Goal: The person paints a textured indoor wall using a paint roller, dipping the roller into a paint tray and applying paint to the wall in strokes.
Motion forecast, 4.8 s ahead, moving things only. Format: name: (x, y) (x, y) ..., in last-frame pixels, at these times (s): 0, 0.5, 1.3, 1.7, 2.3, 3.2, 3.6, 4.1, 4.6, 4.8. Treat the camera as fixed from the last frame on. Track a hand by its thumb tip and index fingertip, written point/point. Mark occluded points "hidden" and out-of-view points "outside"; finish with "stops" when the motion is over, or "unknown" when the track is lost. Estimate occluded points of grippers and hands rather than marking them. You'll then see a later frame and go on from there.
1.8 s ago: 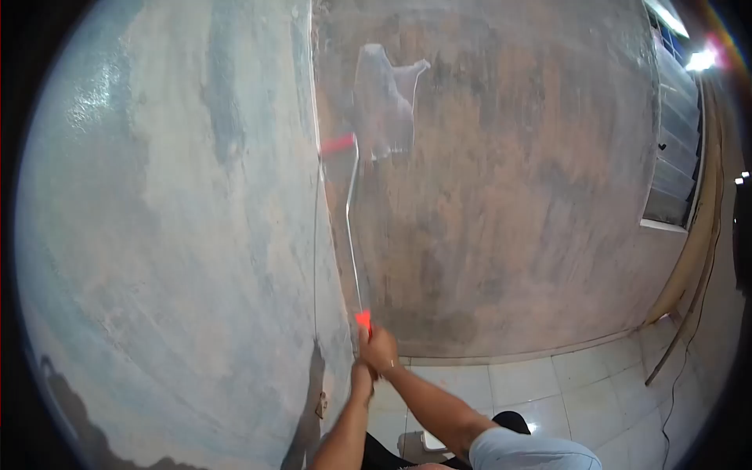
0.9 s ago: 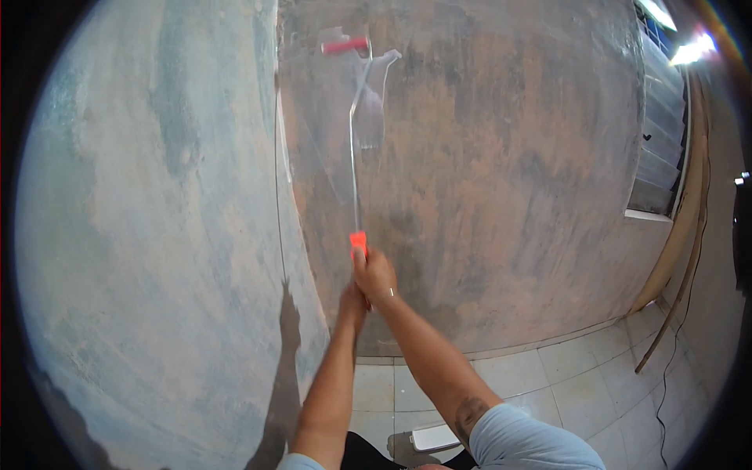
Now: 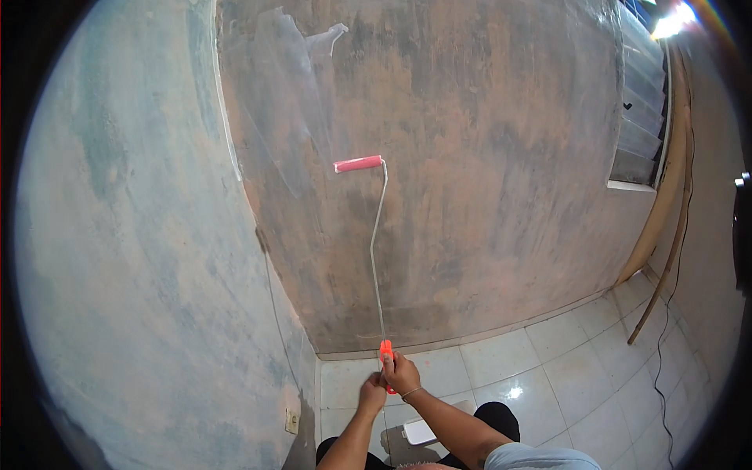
long paint roller with pink sleeve and orange handle: (374, 264) (367, 265) (382, 252) (387, 270) (358, 201) (363, 246) (331, 115) (293, 67) (271, 81) (288, 203)
left hand: (383, 372)/(385, 377) (393, 198)/(370, 164) (381, 379)/(396, 375) (389, 369)/(400, 370) (373, 386)/(373, 385) (361, 383)/(364, 382) (352, 368)/(352, 358) (294, 279)/(305, 273) (278, 293)/(286, 286) (302, 356)/(307, 349)
right hand: (385, 356)/(389, 361) (379, 353)/(383, 361) (401, 370)/(400, 371) (402, 370)/(399, 374) (384, 302)/(384, 304) (379, 340)/(378, 343) (350, 215)/(352, 224) (305, 163)/(310, 189) (283, 163)/(291, 184) (307, 282)/(312, 288)

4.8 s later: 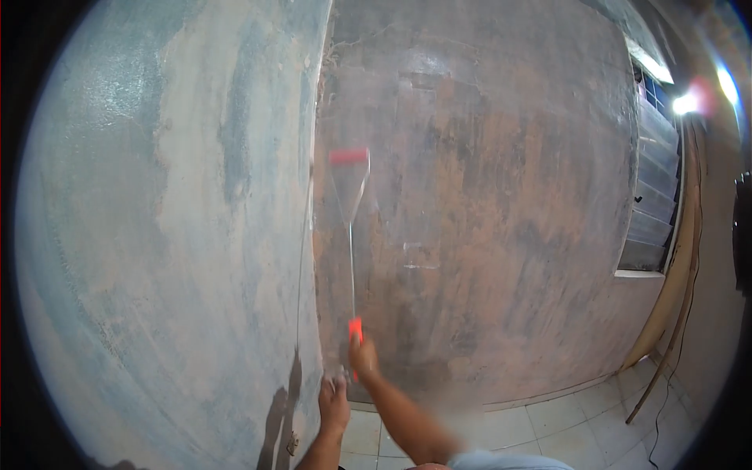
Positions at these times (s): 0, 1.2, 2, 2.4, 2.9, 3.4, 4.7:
long paint roller with pink sleeve and orange handle: (351, 258) (341, 253) (331, 329) (347, 375) (352, 357) (355, 328) (337, 360)
left hand: (339, 378)/(342, 374) (349, 446)/(349, 442) (340, 449)/(341, 447) (349, 439)/(345, 437) (361, 420)/(359, 422) (358, 398)/(359, 403) (335, 424)/(338, 429)
right hand: (354, 323)/(354, 330) (353, 327)/(355, 334) (340, 395)/(342, 399) (359, 436)/(363, 440) (357, 426)/(361, 429) (356, 402)/(358, 409) (345, 437)/(345, 434)

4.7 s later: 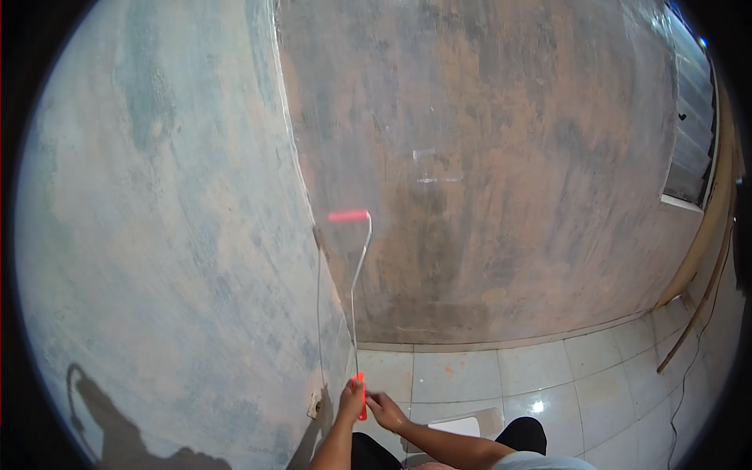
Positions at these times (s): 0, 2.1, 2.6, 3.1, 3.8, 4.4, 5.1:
long paint roller with pink sleeve and orange handle: (353, 305) hidden hidden hidden (405, 266) (373, 231) (326, 180)

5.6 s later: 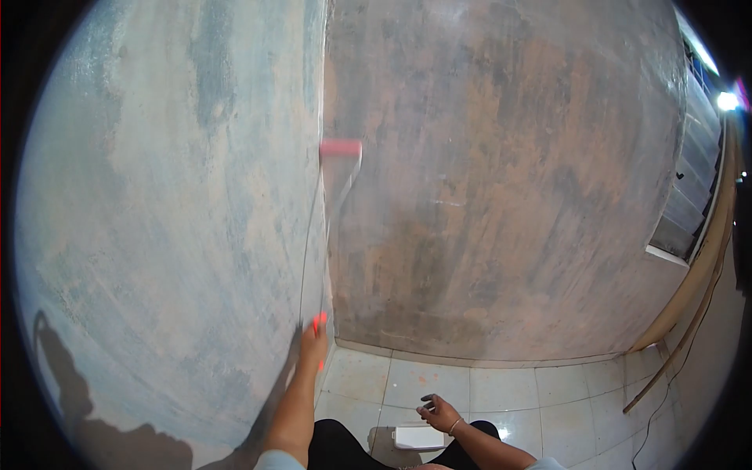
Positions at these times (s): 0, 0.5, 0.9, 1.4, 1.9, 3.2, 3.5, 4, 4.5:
long paint roller with pink sleeve and orange handle: (327, 244) (332, 279) (336, 278) (337, 215) (345, 219) (408, 180) (398, 316) (423, 279) (420, 302)
left hand: (322, 322)/(323, 327) (330, 346)/(334, 354) (328, 346)/(329, 349) (342, 300)/(345, 310) (358, 303)/(360, 312) (374, 275)/(368, 277) (384, 378)/(379, 378) (408, 349)/(402, 347) (410, 367)/(405, 365)
right hand: (417, 407)/(423, 401) (417, 422)/(424, 413) (407, 424)/(413, 416) (397, 421)/(404, 413) (403, 421)/(410, 412) (417, 406)/(424, 397) (427, 409)/(434, 399) (423, 409)/(430, 398) (433, 406)/(439, 397)

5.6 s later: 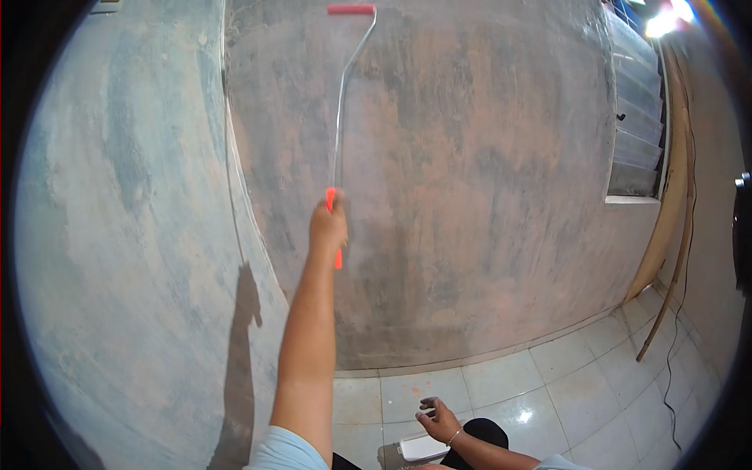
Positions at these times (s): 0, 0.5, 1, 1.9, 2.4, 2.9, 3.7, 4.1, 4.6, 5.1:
long paint roller with pink sleeve and orange handle: (338, 123) (341, 256) (345, 297) (252, 166) (304, 306) (296, 257) (259, 121) (274, 206) (280, 234) (278, 241)
left hand: (342, 211)/(344, 223) (353, 345)/(351, 345) (357, 364)/(358, 365) (263, 244)/(270, 259) (324, 367)/(331, 371) (326, 370)/(356, 369) (327, 450)/(322, 441) (326, 452)/(320, 443) (331, 461)/(323, 451) (333, 463)/(324, 452)
right hand: (417, 416)/(424, 404) (428, 422)/(432, 410) (425, 423)/(430, 410) (422, 424)/(427, 410) (408, 439)/(411, 425) (351, 410)/(354, 389) (304, 215)/(306, 208) (338, 281)/(335, 268) (343, 312)/(341, 299) (343, 320)/(346, 310)

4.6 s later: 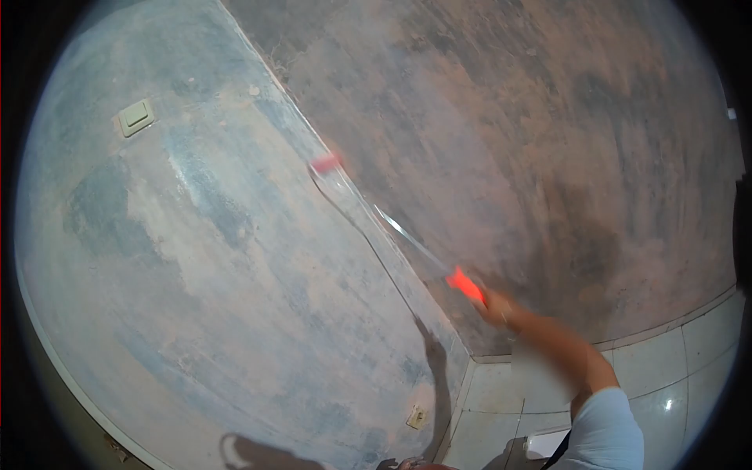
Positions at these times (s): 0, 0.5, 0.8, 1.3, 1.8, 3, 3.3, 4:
long paint roller with pink sleeve and orange handle: (399, 230) (402, 236) (438, 294) (464, 341) (459, 338) (485, 362) (518, 383) (571, 398)
left hand: (430, 455)/(429, 444) (432, 457)/(431, 445) (430, 460)/(429, 448) (436, 464)/(434, 451) (435, 466)/(432, 452) (439, 464)/(438, 454) (451, 457)/(443, 445) (511, 441)/(508, 448)
right hand: (472, 301)/(473, 286) (476, 308)/(483, 296) (503, 349)/(510, 336) (513, 382)/(519, 374) (509, 381)/(515, 374) (543, 396)/(549, 390) (581, 406)/(592, 400) (618, 464)/(625, 464)

